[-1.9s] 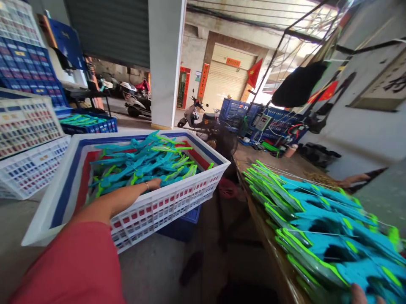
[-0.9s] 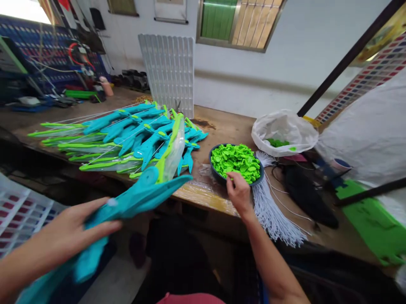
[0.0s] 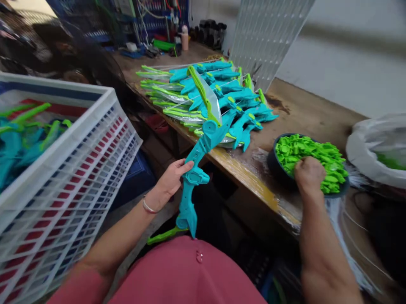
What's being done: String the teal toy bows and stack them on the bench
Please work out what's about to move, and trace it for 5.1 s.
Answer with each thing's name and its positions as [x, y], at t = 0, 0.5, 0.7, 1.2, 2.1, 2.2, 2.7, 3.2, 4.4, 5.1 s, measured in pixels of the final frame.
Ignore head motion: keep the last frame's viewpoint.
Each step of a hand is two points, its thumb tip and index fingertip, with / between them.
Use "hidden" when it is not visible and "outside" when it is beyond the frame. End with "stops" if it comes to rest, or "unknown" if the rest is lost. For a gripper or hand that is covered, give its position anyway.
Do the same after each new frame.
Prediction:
teal toy bow with green limbs: [193, 176] [195, 194] [191, 190] [194, 182] [194, 186] [194, 186] [195, 190] [199, 185] [130, 201] [150, 205]
small green plastic cap: hidden hidden hidden [222, 179] [196, 191] [197, 191] [199, 196] [199, 191] hidden hidden
small green plastic cap: hidden hidden hidden hidden hidden hidden hidden hidden [234, 162] [152, 208]
left hand: [195, 163]/[193, 166] [200, 195]/[199, 186] [195, 187]/[195, 178] [193, 178]/[195, 171] [193, 184]/[195, 176] [193, 184]/[195, 176] [200, 195]/[196, 182] [198, 188]/[193, 178] [126, 189]/[144, 178] unknown
right hand: [296, 161]/[295, 161] [312, 158]/[310, 156] [310, 155]/[313, 159] [227, 181]/[228, 176] [200, 195]/[199, 192] [201, 195]/[200, 191] [198, 198]/[203, 190] [199, 196]/[205, 195] [237, 165]/[240, 157] [160, 213]/[149, 204]

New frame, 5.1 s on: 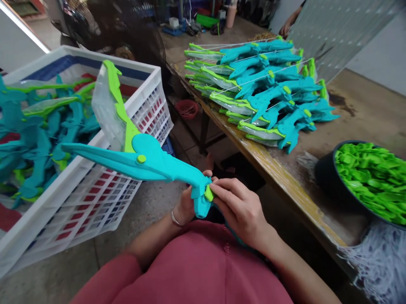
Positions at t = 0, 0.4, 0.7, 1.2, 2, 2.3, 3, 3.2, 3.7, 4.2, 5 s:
teal toy bow with green limbs: [199, 189] [204, 192] [208, 193] [209, 192] [232, 203] [266, 182] [254, 182] [252, 182] [252, 183] [265, 197] [248, 216]
small green plastic cap: hidden hidden hidden hidden hidden [257, 186] [253, 184] [252, 184] [253, 185] [263, 198] [247, 216]
small green plastic cap: [209, 193] [214, 190] [217, 192] [218, 191] [237, 197] hidden hidden hidden hidden hidden hidden
white bow string: hidden hidden hidden hidden hidden hidden hidden hidden hidden [389, 276] [262, 226]
right hand: [216, 200]/[206, 189] [217, 200]/[212, 190] [221, 204]/[217, 197] [220, 211]/[218, 194] [225, 213]/[238, 205] [264, 191]/[276, 197] [320, 246]/[328, 255] [361, 255]/[365, 263] [382, 267]/[362, 263] [395, 276]/[369, 262] [294, 226]/[274, 214]

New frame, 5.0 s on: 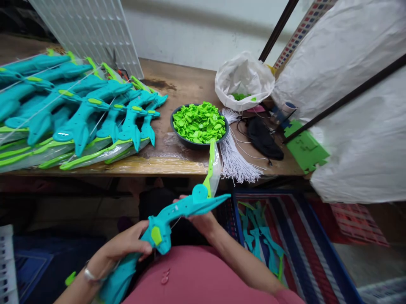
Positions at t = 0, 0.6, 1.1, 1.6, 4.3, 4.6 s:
teal toy bow with green limbs: [157, 234] [137, 260] [139, 261] [140, 262] [165, 234] [74, 303]
small green plastic cap: [156, 236] [139, 264] [141, 265] [143, 266] hidden hidden
white bow string: [176, 223] [203, 198] [197, 195] [196, 194] [155, 193] [93, 298]
left hand: [153, 249]/[162, 239] [136, 273]/[141, 262] unknown
right hand: [189, 197]/[179, 200] [212, 171]/[210, 170] [198, 167]/[195, 169] [197, 166]/[194, 168] [158, 196]/[144, 198] outside

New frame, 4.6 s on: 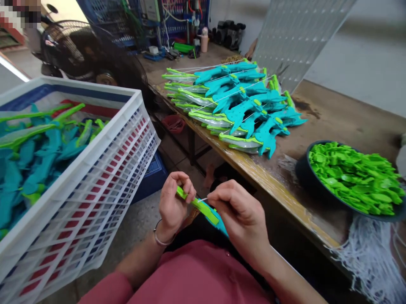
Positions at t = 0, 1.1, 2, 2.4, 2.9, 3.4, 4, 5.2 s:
teal toy bow with green limbs: [222, 226] [206, 203] [218, 222] [224, 231] [227, 238] [224, 236] [220, 235] [216, 235]
white bow string: [279, 256] hidden [233, 218] [194, 202] [192, 192] [192, 190] [201, 197] [204, 191]
left hand: [175, 179]/[188, 179] [158, 196]/[183, 189] unknown
right hand: [212, 197]/[208, 203] [184, 215]/[174, 217] [191, 193]/[184, 194] [218, 173]/[217, 176] [187, 193]/[191, 195] [187, 193]/[197, 198] [201, 186]/[202, 194] [208, 186]/[208, 189]

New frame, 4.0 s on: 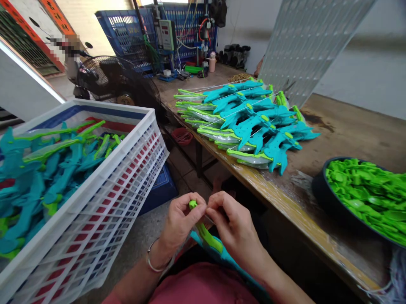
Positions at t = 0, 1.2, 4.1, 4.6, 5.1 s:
teal toy bow with green limbs: [230, 260] [225, 259] [298, 162] [298, 162] [295, 163]
right hand: [210, 207]/[211, 216] [217, 207]/[217, 210] [231, 236]/[228, 237] [262, 215]/[259, 210] [281, 163]/[283, 163]

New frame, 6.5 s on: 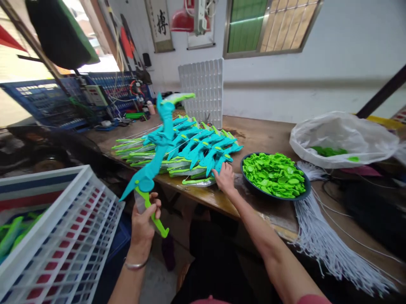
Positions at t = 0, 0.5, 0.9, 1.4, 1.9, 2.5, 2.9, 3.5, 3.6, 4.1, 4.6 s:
teal toy bow with green limbs: [161, 141] [222, 206] [235, 226] [186, 236] [188, 234] [192, 250] [196, 286] [194, 285] [196, 283] [200, 285] [178, 271]
small green plastic cap: hidden hidden hidden hidden hidden [282, 204] [197, 294] [193, 294] [191, 290] [184, 277] [178, 267]
left hand: [158, 203]/[151, 194] [168, 274]/[175, 261] [158, 258]/[171, 247] [193, 254]/[186, 260] [192, 243]/[192, 244] [193, 258]/[194, 258] [194, 299]/[190, 302] outside/[189, 301] outside/[190, 298] [201, 303]/[194, 303] [180, 282]/[181, 243]
right hand: [211, 168]/[218, 164] [229, 209]/[226, 210] [243, 233]/[241, 235] unknown

